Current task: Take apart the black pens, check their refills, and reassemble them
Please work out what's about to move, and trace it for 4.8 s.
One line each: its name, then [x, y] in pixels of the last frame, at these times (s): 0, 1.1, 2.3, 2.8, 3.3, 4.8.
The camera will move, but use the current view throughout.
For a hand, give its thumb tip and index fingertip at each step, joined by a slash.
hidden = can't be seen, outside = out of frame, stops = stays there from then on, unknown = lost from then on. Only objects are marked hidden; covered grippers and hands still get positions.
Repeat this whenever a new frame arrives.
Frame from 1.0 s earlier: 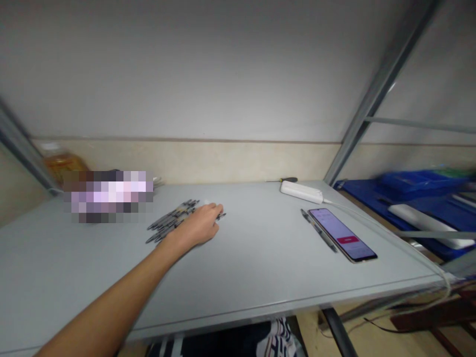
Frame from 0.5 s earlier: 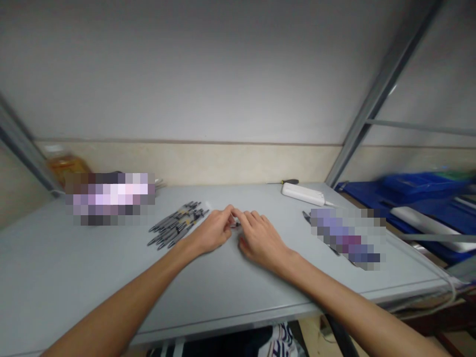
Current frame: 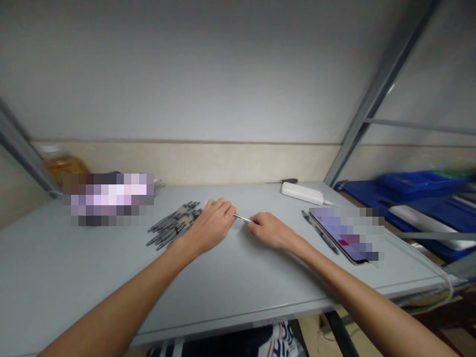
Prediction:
black retractable pen: [242, 218] [240, 223] [245, 213] [247, 208] [247, 203] [241, 194]
left hand: [235, 218]/[233, 219] [230, 224]/[232, 228] [237, 210]/[235, 214] [231, 199]/[226, 205] [229, 201]/[226, 203] [216, 190]/[212, 199]
right hand: [249, 223]/[252, 232] [250, 220]/[248, 222] [250, 217]/[250, 215] [252, 212]/[253, 208] [257, 202]/[256, 209] [269, 196]/[269, 191]

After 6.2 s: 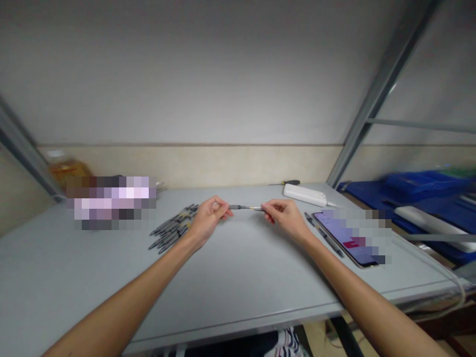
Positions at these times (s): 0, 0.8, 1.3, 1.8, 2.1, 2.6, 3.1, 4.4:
black retractable pen: [249, 207] [246, 207] [246, 206] [246, 206] [247, 210] [249, 211] [250, 209] [271, 209]
left hand: [232, 205]/[226, 209] [230, 204]/[224, 207] [228, 204]/[223, 207] [229, 204]/[222, 208] [231, 206]/[223, 210] [232, 206]/[225, 211] [232, 210]/[232, 215] [210, 219]/[216, 218]
right hand: [261, 204]/[263, 215] [261, 205]/[259, 206] [259, 211]/[257, 205] [258, 212]/[257, 202] [259, 209]/[258, 216] [258, 211]/[265, 224] [263, 205]/[270, 218] [273, 177]/[277, 194]

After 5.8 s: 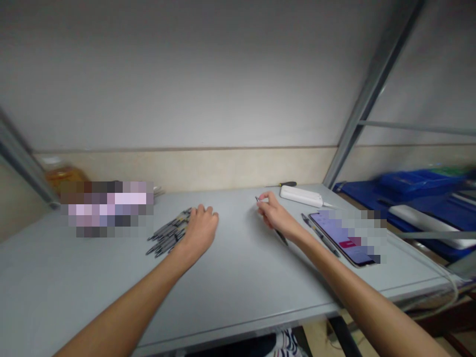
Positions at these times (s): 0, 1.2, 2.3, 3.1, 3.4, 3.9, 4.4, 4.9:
left hand: [208, 221]/[212, 222] [212, 223]/[216, 226] [213, 223]/[219, 224] [209, 224]/[218, 224] [210, 224]/[218, 224] [209, 224]/[218, 225] [227, 225]/[234, 221] [240, 229]/[238, 223]

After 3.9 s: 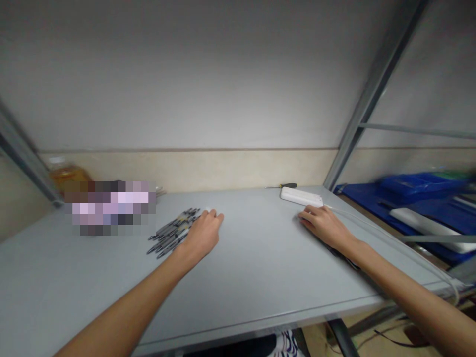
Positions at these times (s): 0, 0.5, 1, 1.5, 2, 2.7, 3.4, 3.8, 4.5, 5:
black retractable pen: hidden [230, 226] [239, 228] [244, 223] [241, 226] [246, 227] [241, 219] [246, 214] [246, 213] [247, 210]
left hand: [211, 225]/[219, 225] [228, 226]/[235, 222] [241, 230]/[239, 224] [239, 226]/[241, 224] [232, 226]/[233, 229] [240, 224]/[239, 232] [234, 218]/[234, 220] [232, 212]/[224, 214] [230, 210]/[222, 215] [228, 208]/[221, 213]
right hand: [303, 219]/[300, 218] [278, 221]/[273, 217] [245, 229]/[247, 228] [246, 224]/[247, 226] [243, 227]/[246, 232] [249, 222]/[253, 227] [247, 225]/[249, 223] [252, 217]/[254, 214] [255, 213]/[256, 218] [256, 212]/[256, 211]

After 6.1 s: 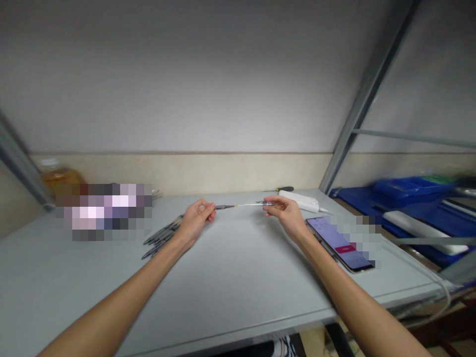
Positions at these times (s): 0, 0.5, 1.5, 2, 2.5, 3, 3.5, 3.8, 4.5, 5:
black retractable pen: [239, 205] [240, 205] [241, 214] [242, 211] [242, 212] [241, 212] [241, 215] [242, 219] [244, 219] [241, 220]
left hand: [218, 204]/[212, 210] [218, 204]/[211, 209] [224, 210]/[217, 216] [226, 212]/[219, 215] [225, 211]/[218, 215] [224, 212]/[218, 216] [225, 212]/[216, 217] [227, 216]/[219, 219] [229, 218]/[226, 223] [229, 222]/[224, 233]
right hand: [263, 206]/[265, 200] [263, 207]/[264, 201] [253, 216]/[253, 212] [256, 208]/[254, 208] [255, 210]/[255, 213] [253, 213]/[252, 210] [251, 217]/[251, 214] [252, 215]/[257, 227] [254, 212]/[262, 225] [253, 214]/[253, 224]

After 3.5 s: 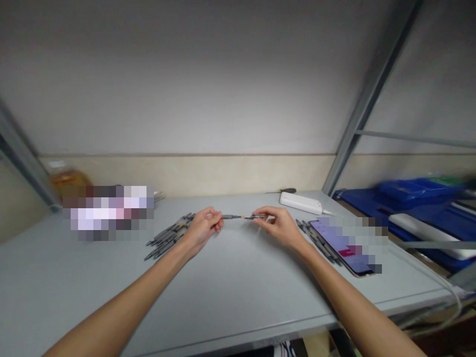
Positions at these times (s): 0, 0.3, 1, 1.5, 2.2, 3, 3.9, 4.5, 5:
black retractable pen: [242, 217] [243, 221] [246, 221] [242, 222] [251, 218] [265, 215] stops
left hand: [226, 214]/[218, 219] [228, 218]/[220, 221] [230, 220]/[227, 225] [230, 224]/[226, 235] [246, 231]/[246, 239] [224, 227]/[223, 229] [204, 229]/[211, 224] stops
right hand: [253, 219]/[252, 215] [254, 217]/[259, 229] [255, 214]/[263, 227] [254, 216]/[255, 226] [262, 200]/[258, 202] [265, 183]/[271, 196] [265, 184]/[271, 198] [266, 184]/[271, 198] [263, 185]/[264, 197]

